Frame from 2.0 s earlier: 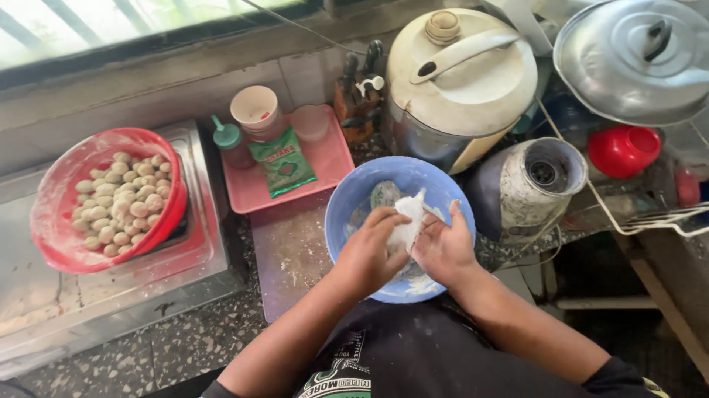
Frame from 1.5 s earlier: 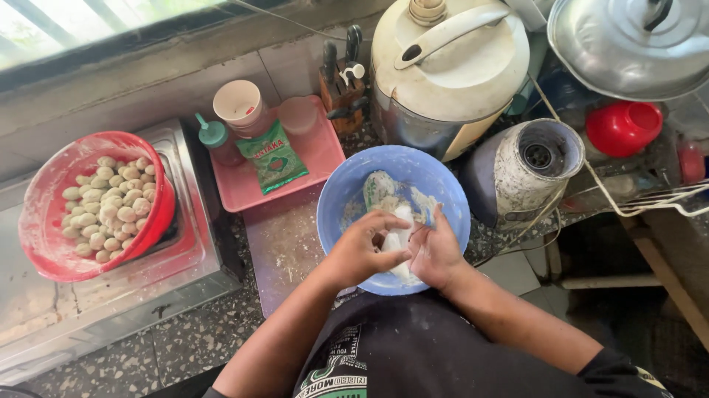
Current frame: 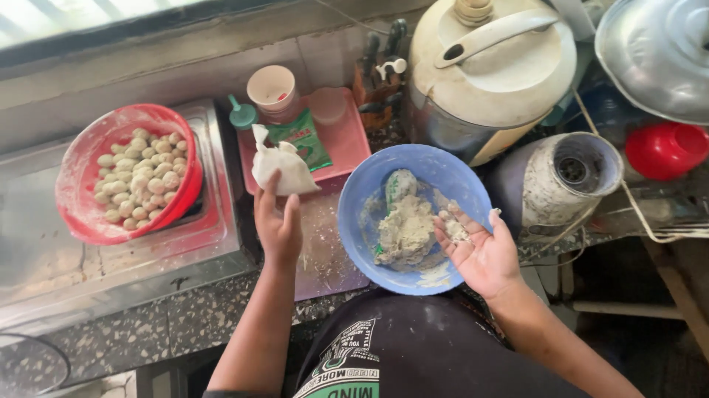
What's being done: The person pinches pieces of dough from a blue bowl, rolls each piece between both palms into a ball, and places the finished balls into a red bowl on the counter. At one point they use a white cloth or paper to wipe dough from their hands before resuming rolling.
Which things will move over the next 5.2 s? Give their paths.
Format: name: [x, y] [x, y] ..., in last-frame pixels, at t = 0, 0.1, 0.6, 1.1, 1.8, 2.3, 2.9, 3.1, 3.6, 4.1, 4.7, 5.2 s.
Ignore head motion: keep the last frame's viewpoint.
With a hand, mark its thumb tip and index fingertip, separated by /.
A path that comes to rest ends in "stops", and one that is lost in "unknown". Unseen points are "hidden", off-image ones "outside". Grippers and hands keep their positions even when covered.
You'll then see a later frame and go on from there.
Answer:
small white plastic bag of flour: [281, 168] [268, 160] [264, 146] [257, 142] [264, 148] stops
large lump of dough: [407, 230] [407, 230] [407, 230] [407, 230] [407, 230] hidden hidden hidden [400, 232] [420, 219] [407, 244] [423, 247]
left hand: [295, 198]/[278, 170] [286, 184]/[267, 163] [290, 162]/[273, 147] [266, 162]/[256, 149] [276, 166]/[262, 158] [367, 175]/[425, 161] [390, 178]/[435, 170] [377, 170]/[416, 163] [377, 192]/[402, 175] [346, 196]/[387, 166] [357, 193]/[393, 170] [369, 190]/[398, 174]
right hand: [496, 208]/[455, 207] [495, 212]/[458, 208] [492, 211]/[454, 210] [492, 216]/[453, 212] [491, 213]/[451, 216] [400, 281]/[402, 208] [419, 251]/[437, 194] [406, 293]/[406, 229] [416, 258]/[406, 220] [391, 247]/[389, 242] [413, 237]/[409, 238] [445, 239]/[440, 235]

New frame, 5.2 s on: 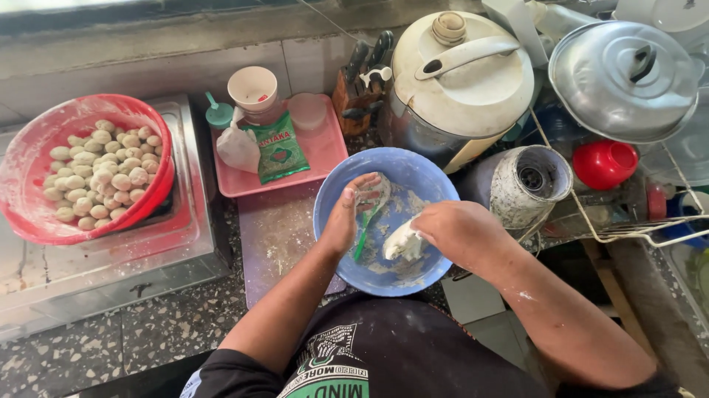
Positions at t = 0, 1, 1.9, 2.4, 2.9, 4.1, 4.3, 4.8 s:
large lump of dough: [403, 241] [395, 246] [395, 246] [382, 240] [372, 236] [387, 247] [393, 247] [406, 215]
small dough ball: hidden hidden [387, 228] [374, 216] hidden [342, 209] [342, 210] [392, 230]
left hand: [348, 189]/[374, 176] [403, 218]/[418, 202] [368, 204]/[393, 191] [343, 194]/[383, 188] [336, 186]/[353, 181] [311, 184]/[350, 176] [311, 185]/[351, 177] [353, 189]/[400, 185]
right hand: [422, 234]/[417, 231] [401, 235]/[426, 165] [401, 226]/[423, 166] [389, 250]/[383, 233] [389, 225]/[383, 208] [413, 239]/[407, 228] [423, 236]/[416, 225] [399, 234]/[431, 165]

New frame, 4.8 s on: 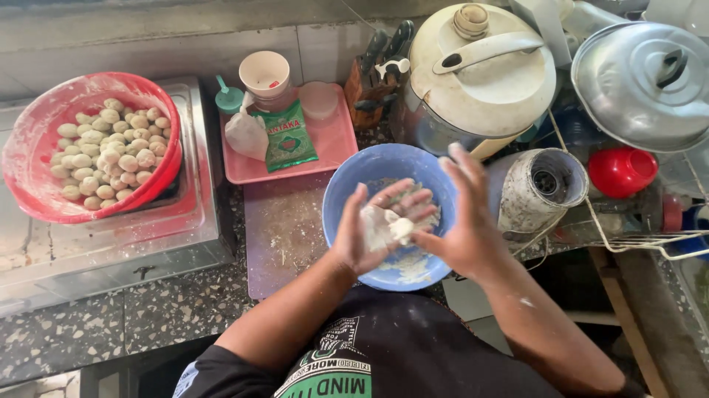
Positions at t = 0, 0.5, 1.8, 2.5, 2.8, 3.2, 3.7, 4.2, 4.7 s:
left hand: [362, 183]/[411, 181] [385, 202]/[402, 196] [330, 188]/[398, 177] [336, 196]/[410, 187] [320, 193]/[392, 174] [312, 187]/[385, 166] [321, 191]/[391, 174] [340, 195]/[413, 181] [349, 202]/[412, 191]
right hand: [408, 232]/[448, 163] [408, 249]/[413, 188] [396, 274]/[400, 200] [378, 258]/[402, 185] [377, 290]/[384, 207] [375, 292]/[382, 213] [374, 277]/[385, 204] [383, 264]/[398, 184] [426, 246]/[417, 216]

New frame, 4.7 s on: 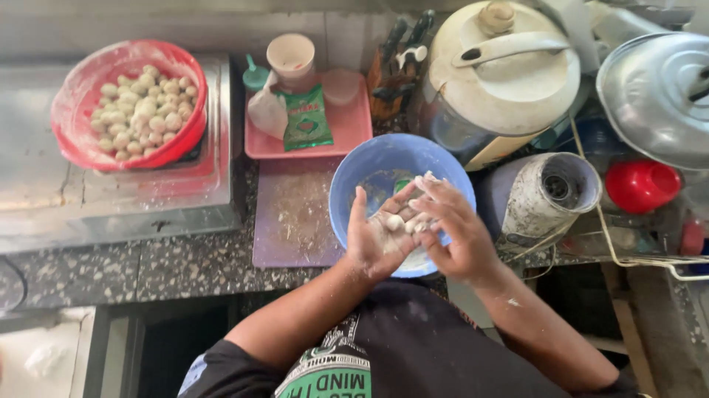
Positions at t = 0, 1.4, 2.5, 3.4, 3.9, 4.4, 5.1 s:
small dough ball: [393, 222] hidden [365, 219] hidden hidden hidden hidden
left hand: [357, 184]/[418, 181] [352, 201]/[408, 184] [327, 187]/[386, 185] [295, 208]/[352, 178] [335, 183]/[389, 170] [372, 185]/[433, 180] [342, 185]/[402, 176]
right hand: [421, 229]/[416, 200] [404, 290]/[398, 236] [369, 244]/[360, 226] [353, 302]/[342, 232] [379, 300]/[376, 221] [395, 263]/[422, 194] [378, 299]/[374, 221]

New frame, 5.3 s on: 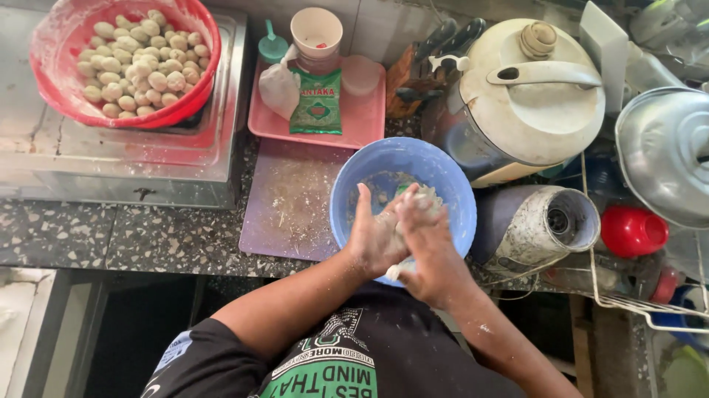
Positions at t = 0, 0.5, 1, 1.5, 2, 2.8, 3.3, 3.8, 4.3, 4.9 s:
green plastic spoon: [403, 188] [403, 188] [403, 188] [403, 188] [403, 188] [403, 188] [410, 196] [416, 192] [416, 198] [422, 177]
large lump of dough: [429, 199] [429, 199] [429, 199] [429, 199] [417, 210] [412, 219] [412, 230] [437, 226] [447, 235] [506, 235]
small dough ball: hidden [389, 226] [283, 139] [129, 11] stops
small dough ball: hidden hidden hidden hidden hidden hidden hidden hidden [476, 239] [487, 258]
left hand: [355, 183]/[420, 184] [395, 223]/[406, 200] [152, 16]/outside [358, 230]/[364, 210] [393, 215]/[397, 195] [393, 211]/[398, 191] [401, 217]/[405, 201] [415, 259]/[423, 240] [401, 227]/[392, 214] [393, 167]/[399, 165]
right hand: [390, 275]/[405, 204] [458, 269]/[453, 222] [435, 287]/[429, 257] [455, 254]/[446, 247] [436, 223]/[435, 214] [419, 229]/[410, 224] [433, 253]/[426, 238] [461, 243]/[461, 230] [457, 256]/[472, 219] [480, 264]/[488, 241]

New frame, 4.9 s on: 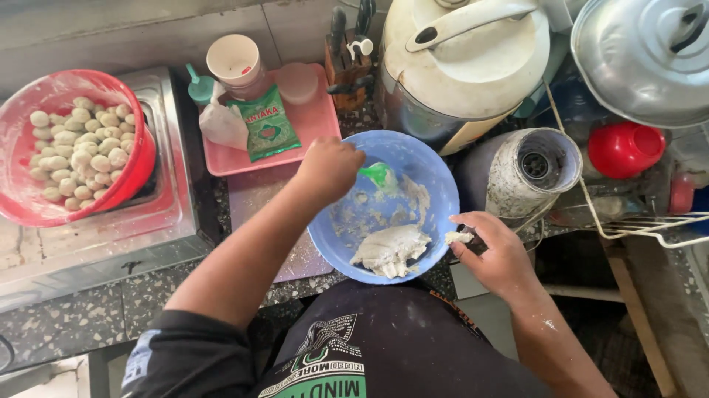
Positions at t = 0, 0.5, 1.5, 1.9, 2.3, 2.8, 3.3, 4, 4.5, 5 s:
green plastic spoon: [374, 174] [371, 163] [348, 169] stops
small dough ball: [458, 237] [447, 242] [388, 236] [364, 210] [381, 215] hidden hidden [374, 208] [374, 211] [375, 214]
left hand: [349, 169]/[355, 165] [380, 174]/[381, 158] [385, 216]/[399, 204] [376, 211]/[376, 198] [386, 224]/[387, 190] [340, 189]/[376, 178] [306, 178]/[367, 153] [318, 164]/[387, 144] [305, 177]/[378, 155] [351, 180]/[402, 171]
right hand: [452, 244]/[454, 219] [443, 250]/[454, 221] [396, 237]/[410, 197] [396, 253]/[403, 204] [396, 249]/[391, 211] [372, 296]/[364, 236] [366, 285]/[369, 205] [365, 303]/[359, 221] [371, 280]/[373, 205] [386, 255]/[405, 185]

